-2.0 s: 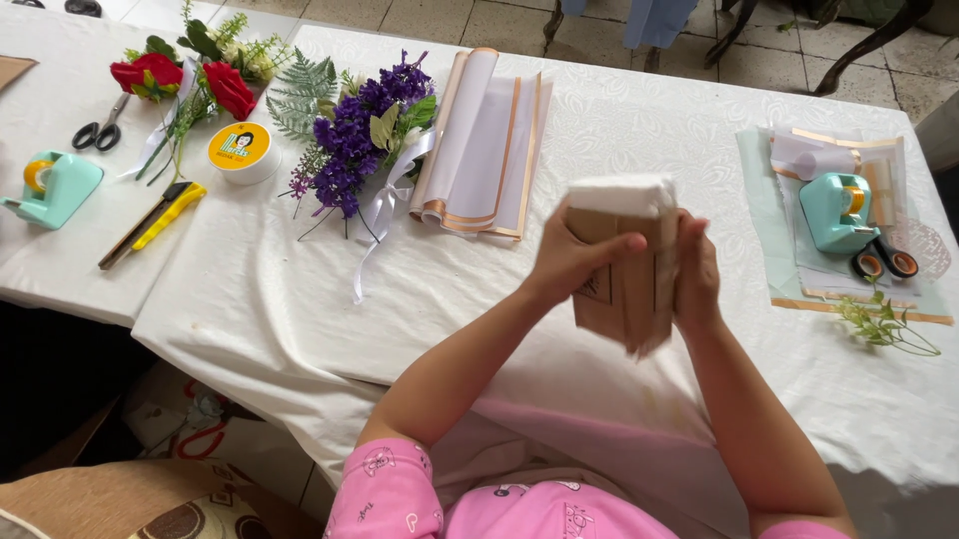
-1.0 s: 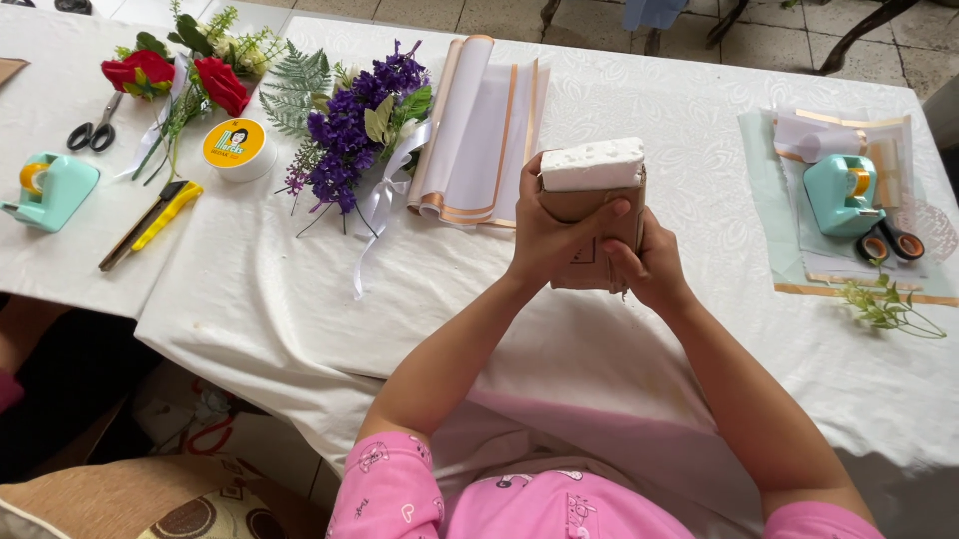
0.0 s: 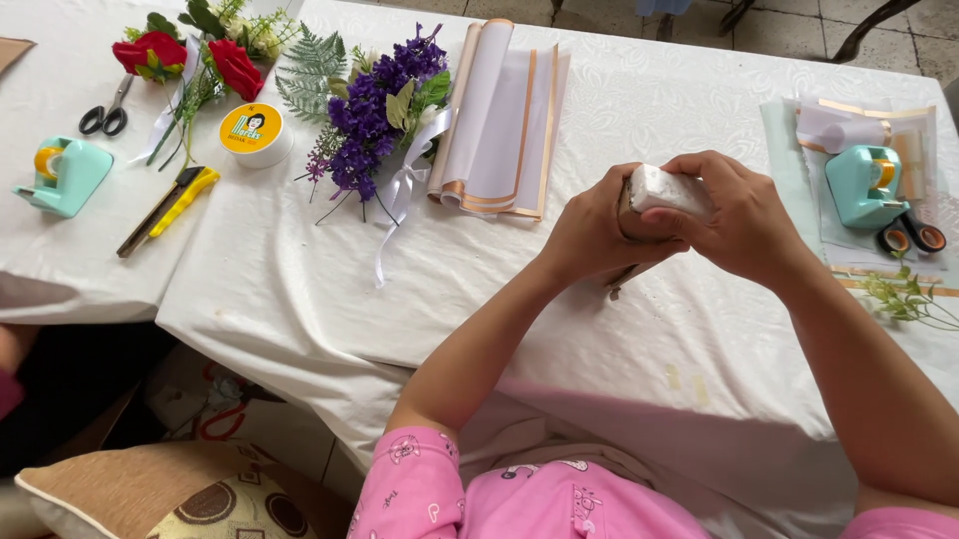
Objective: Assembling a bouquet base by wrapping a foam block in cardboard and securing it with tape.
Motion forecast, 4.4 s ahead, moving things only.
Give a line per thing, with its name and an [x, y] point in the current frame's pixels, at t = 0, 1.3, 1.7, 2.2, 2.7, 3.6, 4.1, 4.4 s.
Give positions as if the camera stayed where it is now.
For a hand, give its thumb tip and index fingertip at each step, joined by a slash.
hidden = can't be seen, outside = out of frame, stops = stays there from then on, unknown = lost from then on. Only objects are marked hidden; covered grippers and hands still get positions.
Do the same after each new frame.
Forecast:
cardboard-wrapped white foam block: [647, 222] [662, 229] [662, 221] [616, 208] [609, 203] [595, 187] stops
left hand: [680, 248]/[644, 177] [683, 270]/[668, 167] [678, 261]/[647, 150] [647, 213]/[586, 132] [642, 207]/[580, 138] [618, 161]/[564, 133] [602, 162]/[562, 135] [605, 165]/[565, 136]
right hand: [652, 216]/[670, 172] [642, 222]/[667, 180] [656, 224]/[684, 140] [692, 183]/[726, 123] [619, 224]/[626, 194] [610, 250]/[629, 174] [867, 172]/[900, 181] [874, 166]/[897, 183]

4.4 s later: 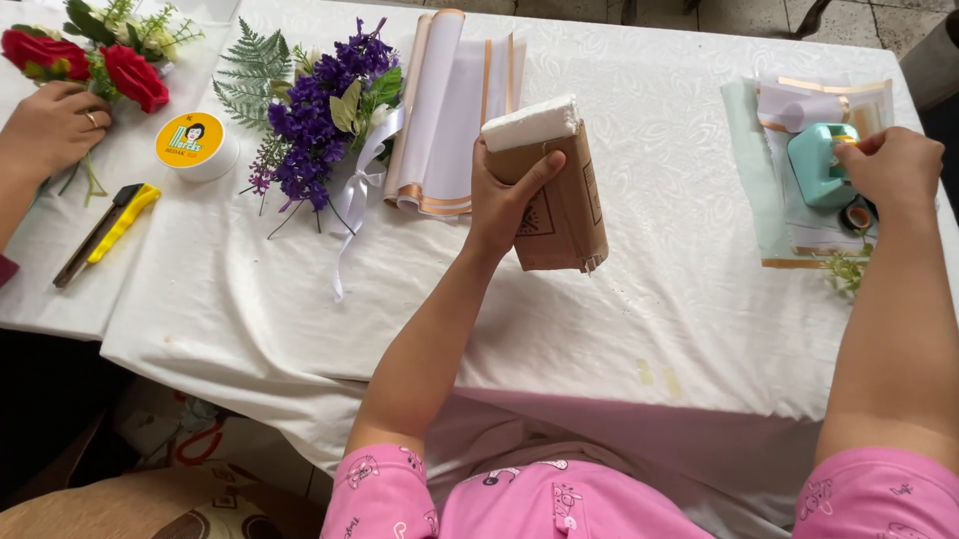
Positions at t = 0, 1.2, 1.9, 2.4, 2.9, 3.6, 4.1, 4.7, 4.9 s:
cardboard-wrapped white foam block: [547, 186] [551, 194] [550, 195] [552, 192] [550, 193] [548, 193] [566, 196] stops
small yellow tape roll: [845, 145] [843, 143] [835, 141] [860, 126] [913, 147] [502, 189] [573, 192] [595, 195] [597, 197]
clear plastic tape spool: hidden hidden hidden [853, 125] [924, 139] [628, 155] [649, 174] [644, 182] [644, 184]
left hand: [557, 159]/[517, 129] [565, 167]/[528, 138] [563, 166]/[527, 136] [565, 167]/[528, 137] [565, 168]/[528, 138] [565, 172]/[521, 133] [592, 193]/[532, 127] stops
right hand: [837, 140]/[859, 156] [834, 161]/[834, 131] [828, 158]/[838, 126] [843, 149]/[878, 109] [876, 155]/[901, 126] [593, 161]/[613, 140] [613, 170]/[639, 156] [603, 173]/[636, 165] [602, 169]/[640, 166]

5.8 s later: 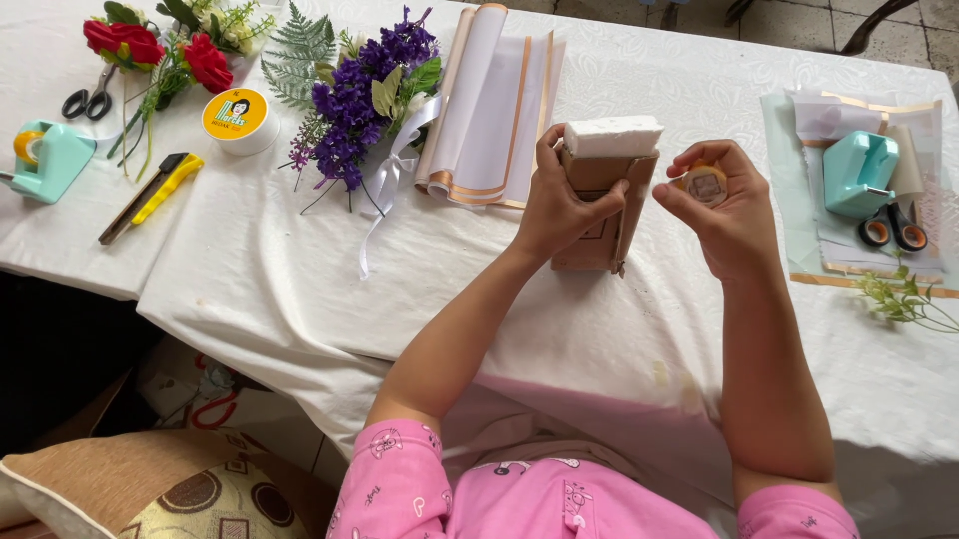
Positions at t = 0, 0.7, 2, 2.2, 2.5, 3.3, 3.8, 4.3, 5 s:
cardboard-wrapped white foam block: [604, 193] [628, 194] [599, 243] [601, 243] [599, 238] stops
small yellow tape roll: [703, 186] [685, 201] [698, 228] [678, 218] [664, 213] [648, 211] [650, 212] [655, 197] [649, 185]
clear plastic tape spool: [704, 186] [687, 201] [694, 225] [676, 216] [662, 211] [645, 210] [647, 211] [645, 198] [711, 205]
left hand: [626, 191]/[568, 128] [635, 230]/[599, 131] [620, 264]/[606, 226] [619, 264]/[606, 219] [618, 247]/[608, 214] [604, 241]/[616, 243] [608, 242]/[634, 255] [603, 299]/[639, 253] [589, 275]/[637, 250]
right hand: [658, 188]/[683, 162] [632, 208]/[652, 183] [677, 251]/[659, 234] [662, 243]/[652, 233] [653, 241]/[638, 225] [638, 241]/[626, 222] [643, 255]/[629, 213] [643, 227]/[637, 221] [640, 211]/[639, 196]

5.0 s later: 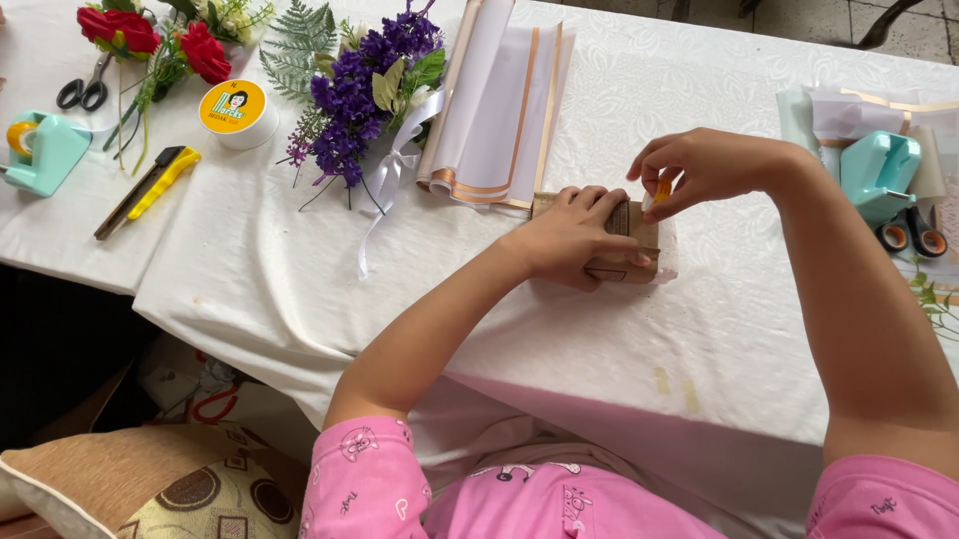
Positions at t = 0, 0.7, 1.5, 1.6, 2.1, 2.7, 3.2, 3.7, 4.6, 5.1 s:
cardboard-wrapped white foam block: [604, 238] [628, 262] [622, 137] [599, 105] [613, 134] [595, 172] [592, 198] [595, 200] [598, 201] [607, 209]
small yellow tape roll: [659, 190] [700, 193] [661, 200] [672, 199] [684, 210] [671, 202] [658, 175] [655, 181] [648, 155] [675, 178]
clear plastic tape spool: [724, 212] [801, 221] stops
left hand: [594, 281]/[645, 256] [601, 289]/[657, 298] [622, 212]/[630, 153] [605, 181]/[604, 118] [625, 190]/[646, 147] [595, 218]/[639, 189] [584, 243]/[628, 216] [589, 248]/[635, 216] [580, 241]/[616, 206] [596, 245]/[650, 232]
right hand: [649, 217]/[648, 201] [692, 227]/[695, 199] [673, 177]/[659, 159] [684, 178]/[673, 170] [690, 223]/[664, 176] [660, 218]/[656, 190] [643, 196]/[650, 169] [655, 207]/[636, 176] [642, 179]/[640, 171] [663, 199]/[676, 179]

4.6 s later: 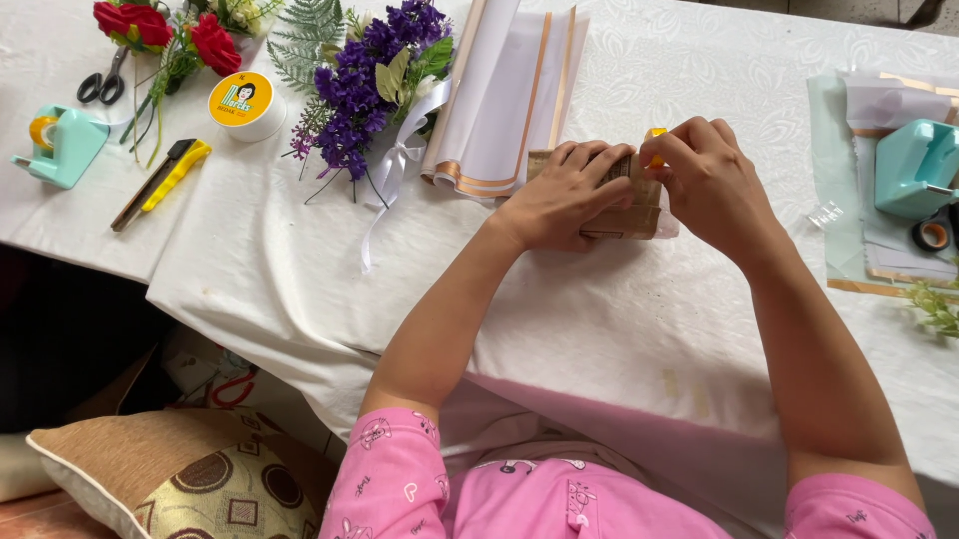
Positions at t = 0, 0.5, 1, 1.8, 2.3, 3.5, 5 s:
cardboard-wrapped white foam block: [604, 195] [613, 203] [671, 251] [648, 187] [637, 188] [618, 232] [621, 229]
small yellow tape roll: [656, 147] [684, 171] [758, 207] [702, 245] [672, 265] [683, 210] [672, 182]
left hand: [586, 236]/[623, 200] [602, 240]/[657, 227] [646, 262]/[707, 290] [631, 247]/[664, 190] [621, 242]/[668, 194] [639, 238]/[641, 219] [644, 261]/[653, 239]
right hand: [650, 172]/[648, 163] [671, 193]/[686, 172] [771, 212]/[758, 188] [666, 197]/[671, 173] [686, 267]/[683, 253] [666, 237]/[707, 188] [672, 195]/[670, 181]

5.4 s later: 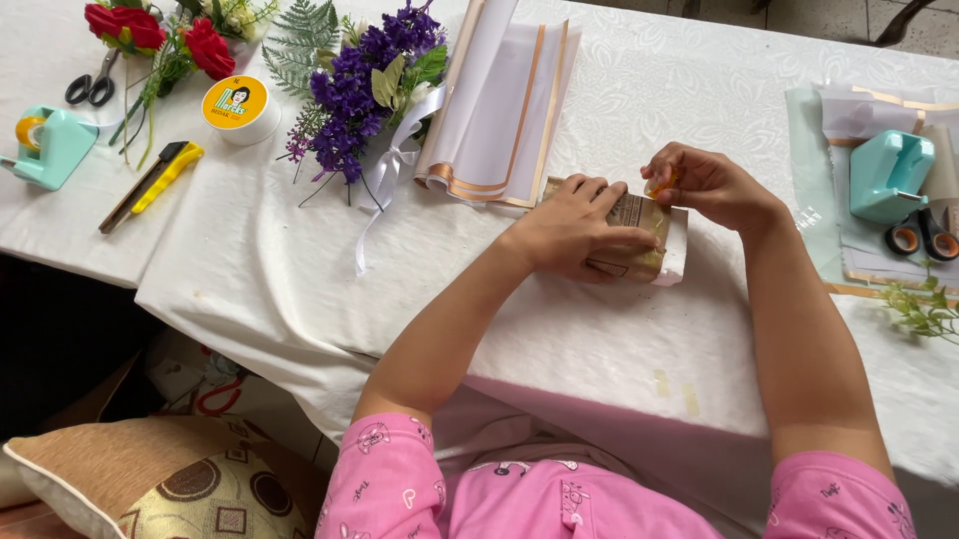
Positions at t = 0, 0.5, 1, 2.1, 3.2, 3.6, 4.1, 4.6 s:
cardboard-wrapped white foam block: [617, 232] [642, 218] [594, 129] [593, 134] [585, 130] [595, 115] [609, 124] [596, 125]
small yellow tape roll: [659, 184] [679, 158] [641, 177] [653, 160] [662, 167] [643, 166] [633, 178] [639, 190]
left hand: [609, 280]/[658, 237] [630, 274]/[666, 206] [603, 189]/[594, 112] [596, 163]/[583, 94] [607, 163]/[559, 130] [615, 156]/[556, 108] [599, 146]/[581, 113] [593, 137]/[595, 109]
right hand: [659, 202]/[663, 188] [695, 146]/[682, 139] [650, 158]/[632, 137] [669, 160]/[643, 144] [670, 158]/[656, 133] [651, 156]/[637, 138] [650, 181]/[665, 118] [657, 197]/[646, 128]

